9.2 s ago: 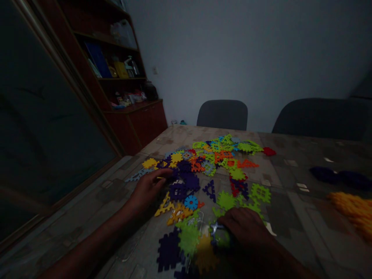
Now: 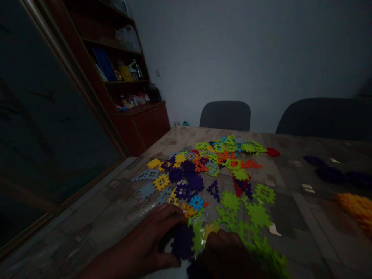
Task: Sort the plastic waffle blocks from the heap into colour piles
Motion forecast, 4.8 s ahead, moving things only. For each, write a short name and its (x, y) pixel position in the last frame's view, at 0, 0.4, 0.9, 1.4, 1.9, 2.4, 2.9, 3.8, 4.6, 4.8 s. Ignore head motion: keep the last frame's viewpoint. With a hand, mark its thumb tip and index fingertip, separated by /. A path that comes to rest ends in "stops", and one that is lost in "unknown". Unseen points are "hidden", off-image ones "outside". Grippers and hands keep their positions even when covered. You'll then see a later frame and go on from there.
purple square waffle block with window holes: (184, 191) (183, 191) (184, 194) (190, 200) (183, 193) (204, 195) (209, 211) (216, 205) (217, 205) (208, 203)
purple square waffle block with window holes: hidden hidden hidden (176, 173) (175, 173) (174, 172) (178, 176) (196, 206) (202, 209) (201, 210)
solid purple waffle block: (196, 183) (196, 183) (196, 183) (203, 184) (205, 189) (205, 188) (210, 186) stops
left hand: (181, 260)/(188, 222) (183, 199)/(187, 184) (183, 194)/(186, 193) (182, 202)/(183, 212) (178, 189)/(180, 180) (175, 174)/(176, 168) (181, 182)/(182, 170) (185, 208)/(197, 193) (188, 200)/(193, 196) (190, 206)/(193, 192)

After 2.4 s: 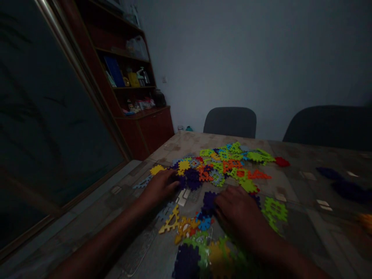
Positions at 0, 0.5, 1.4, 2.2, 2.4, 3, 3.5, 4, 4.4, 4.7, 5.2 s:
purple square waffle block with window holes: (209, 208) (214, 227) (223, 221) (223, 221) (213, 218) (206, 223) (225, 226) (261, 245) (260, 241) (263, 244) (273, 230)
purple square waffle block with window holes: (178, 181) (182, 185) (201, 220) (207, 225) (207, 226) (205, 226) (225, 228) (261, 248) stops
purple square waffle block with window holes: hidden hidden (179, 187) (179, 187) (179, 187) (180, 186) (180, 189) (179, 182) (184, 187) (188, 191) (189, 196)
left hand: (179, 183)/(179, 176) (185, 191)/(186, 178) (189, 222)/(202, 206) (193, 214)/(198, 209) (194, 220)/(198, 204) (177, 193)/(178, 179) (180, 196)/(184, 179) (180, 185)/(179, 169) (185, 192)/(184, 178) (189, 198)/(187, 182) (189, 203)/(188, 187)
right hand: (218, 210)/(218, 213) (230, 221)/(222, 218) (236, 226)/(232, 221) (233, 230)/(234, 227) (219, 225)/(221, 225) (209, 246)/(204, 212) (229, 244)/(223, 221) (275, 264)/(257, 236) (269, 262)/(256, 229) (276, 268)/(263, 238) (278, 250)/(269, 226)

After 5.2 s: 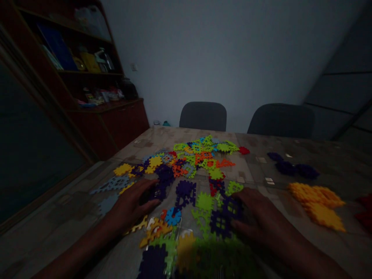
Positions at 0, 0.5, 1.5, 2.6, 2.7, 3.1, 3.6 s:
purple square waffle block with window holes: (232, 208) (224, 221) (218, 223) (222, 226) (221, 225) (220, 224) (219, 224)
purple square waffle block with window holes: (158, 192) (160, 196) (193, 216) (222, 223) (221, 224) (219, 223) (218, 223)
left hand: (158, 199)/(158, 183) (161, 203)/(161, 184) (195, 231)/(196, 198) (174, 215)/(180, 196) (169, 219)/(175, 201) (152, 259)/(161, 227) (148, 261)/(157, 227)
right hand: (235, 224)/(229, 205) (225, 239)/(219, 211) (221, 244)/(216, 214) (243, 231)/(219, 215) (240, 230)/(218, 211) (219, 243)/(214, 214) (222, 239)/(214, 218)

